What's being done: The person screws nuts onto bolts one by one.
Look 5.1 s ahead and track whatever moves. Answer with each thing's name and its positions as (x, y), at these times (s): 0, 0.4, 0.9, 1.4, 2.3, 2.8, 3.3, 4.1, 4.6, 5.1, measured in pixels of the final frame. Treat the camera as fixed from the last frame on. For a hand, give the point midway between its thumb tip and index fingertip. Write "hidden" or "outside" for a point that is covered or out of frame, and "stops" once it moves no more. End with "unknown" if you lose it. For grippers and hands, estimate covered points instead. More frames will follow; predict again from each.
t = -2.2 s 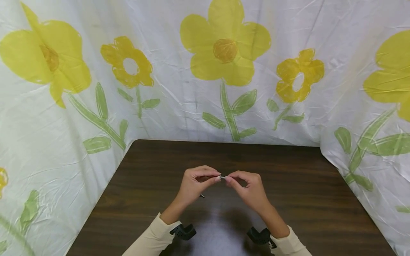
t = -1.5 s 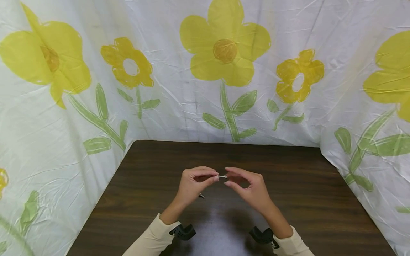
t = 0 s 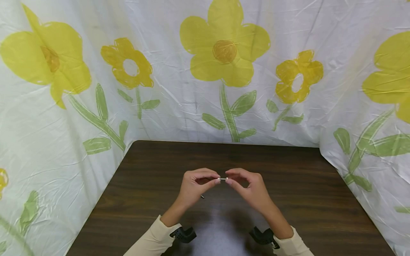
small silver bolt: (222, 179) (223, 179) (224, 179) (223, 177) (223, 171) stops
small silver nut: (227, 179) (228, 180) (227, 179) (228, 177) (227, 172) stops
left hand: (216, 180) (217, 180) (217, 180) (217, 178) (217, 173) stops

